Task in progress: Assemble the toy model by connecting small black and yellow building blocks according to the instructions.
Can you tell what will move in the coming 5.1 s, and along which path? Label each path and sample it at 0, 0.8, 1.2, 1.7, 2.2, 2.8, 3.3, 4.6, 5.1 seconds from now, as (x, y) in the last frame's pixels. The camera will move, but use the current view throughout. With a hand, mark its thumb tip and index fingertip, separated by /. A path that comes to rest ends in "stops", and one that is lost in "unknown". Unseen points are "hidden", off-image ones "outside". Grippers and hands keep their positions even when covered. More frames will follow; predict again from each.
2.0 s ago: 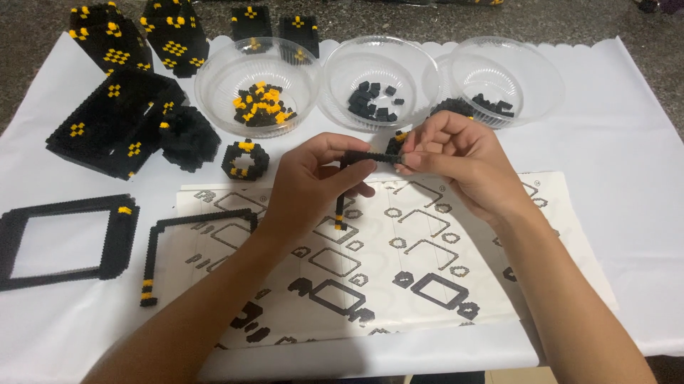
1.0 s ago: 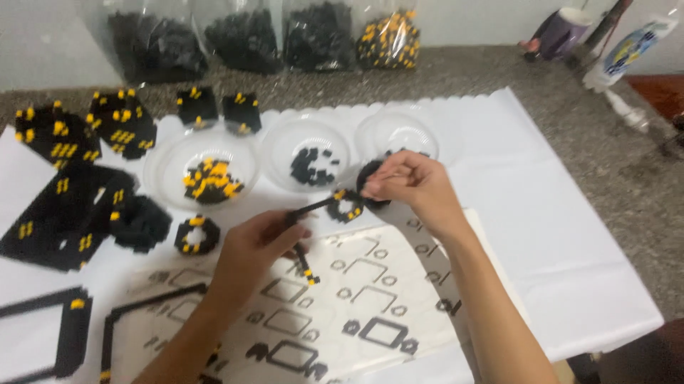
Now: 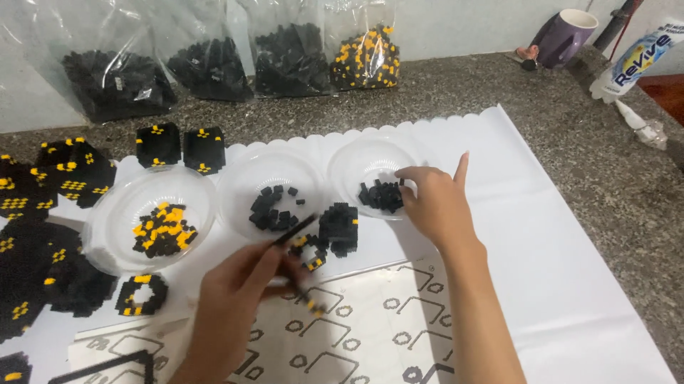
L-shaped black block frame with yellow stripes: (286, 237) (300, 178) (245, 280) (234, 298) (225, 290) (215, 298) (204, 303) (203, 304) (215, 358)
short black block strip: hidden hidden (367, 186) (275, 269) (273, 278) (270, 286) (258, 298) (257, 299) hidden
left hand: (275, 250)/(292, 256) (296, 186)/(304, 181) (254, 288)/(265, 268) (245, 304)/(258, 284) (242, 298)/(243, 280) (238, 312)/(238, 292) (234, 312)/(238, 293) (231, 314)/(232, 294) (179, 318)/(178, 306)
right hand: (407, 189)/(396, 178) (397, 183)/(396, 172) (380, 189)/(364, 181) (276, 281)/(269, 258) (270, 292)/(266, 274) (275, 298)/(268, 275) (263, 313)/(259, 279) (262, 313)/(257, 285) (266, 352)/(259, 345)

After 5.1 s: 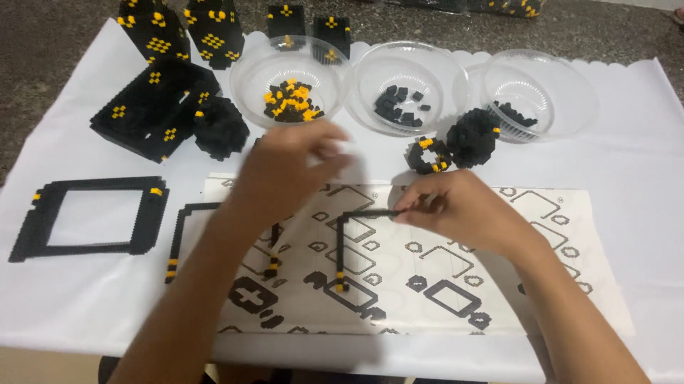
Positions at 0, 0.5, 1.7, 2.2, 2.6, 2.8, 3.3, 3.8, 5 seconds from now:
L-shaped black block frame with yellow stripes: (352, 214) (354, 223) (352, 224) (354, 224) (354, 225) (354, 228) (355, 228) (353, 227) (364, 212)
white brick separator tool: (302, 208) (323, 175) (381, 229) (354, 213) (345, 221) (338, 222) (315, 237) (319, 289) (286, 224)
left hand: (345, 156)/(345, 145) (306, 199)/(301, 181) (349, 264)/(361, 219) (315, 255)/(330, 213) (303, 260)/(323, 216) (299, 263)/(319, 224) (293, 282)/(305, 239) (279, 337)/(300, 289) (263, 251)/(277, 224)
right hand: (405, 219)/(395, 214) (406, 229)/(402, 220) (408, 226)/(432, 213) (409, 224)/(432, 214) (408, 225)/(431, 215) (407, 225)/(429, 216) (403, 228)/(430, 219) (404, 228)/(429, 220) (402, 233)/(399, 222)

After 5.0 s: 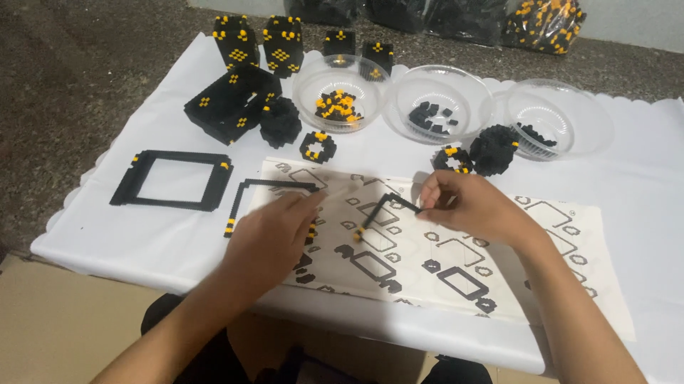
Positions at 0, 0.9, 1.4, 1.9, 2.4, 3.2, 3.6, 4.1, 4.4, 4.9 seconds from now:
L-shaped black block frame with yellow stripes: (392, 196) (414, 153) (403, 108) (406, 109) (412, 119) (409, 118) (414, 134) (414, 137) (412, 138) (407, 139)
white brick separator tool: (330, 192) (300, 167) (283, 153) stops
left hand: (309, 213)/(321, 195) (402, 168)/(407, 152) (396, 129)/(393, 119) (400, 133)/(397, 122) (404, 139)/(402, 127) (402, 138)/(400, 126) (401, 151)/(401, 141) (398, 153)/(400, 144) (398, 151)/(398, 144) (401, 149)/(399, 144)
right hand: (423, 216)/(421, 208) (456, 167)/(461, 144) (400, 192)/(395, 178) (405, 191)/(397, 185) (400, 192)/(389, 198) (394, 198)/(385, 195) (474, 139)/(465, 136) (472, 143)/(463, 146) (469, 145)/(459, 150) (464, 150)/(455, 154)

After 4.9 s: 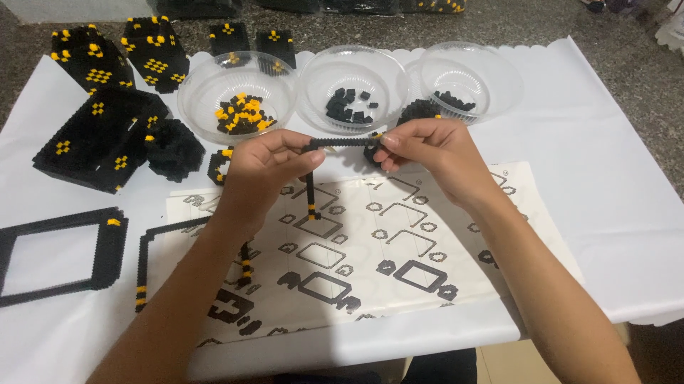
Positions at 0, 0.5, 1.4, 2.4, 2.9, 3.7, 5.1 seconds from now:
L-shaped black block frame with yellow stripes: (322, 142) (322, 143) (323, 144) (322, 145) (296, 151) (159, 66) (302, 152)
left hand: (317, 155)/(316, 148) (318, 155)/(317, 147) (321, 157)/(319, 151) (320, 158)/(320, 151) (297, 157)/(299, 146) (153, 75)/(166, 83) (316, 152)/(318, 143)
right hand: (386, 140)/(378, 146) (386, 141)/(378, 148) (386, 142)/(377, 147) (387, 142)/(379, 148) (369, 152)/(364, 155) (261, 87)/(254, 86) (356, 162)/(345, 156)

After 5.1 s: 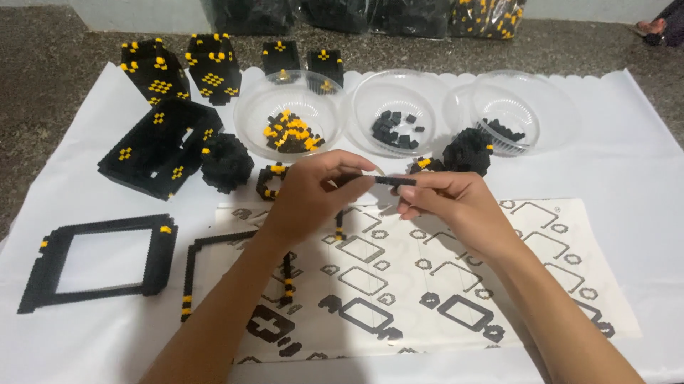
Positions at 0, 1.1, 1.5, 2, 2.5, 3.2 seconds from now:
L-shaped black block frame with yellow stripes: (355, 178) (317, 210) (314, 214) (314, 215) (314, 217) (330, 222)
left hand: (372, 182)/(373, 171) (375, 215)/(380, 197) (374, 220)/(380, 202) (373, 221)/(380, 206) (374, 221)/(379, 210) (316, 196)/(318, 189)
right hand: (409, 192)/(395, 185) (395, 220)/(401, 190) (394, 225)/(398, 193) (395, 226)/(395, 194) (393, 228)/(394, 196) (394, 245)/(381, 228)

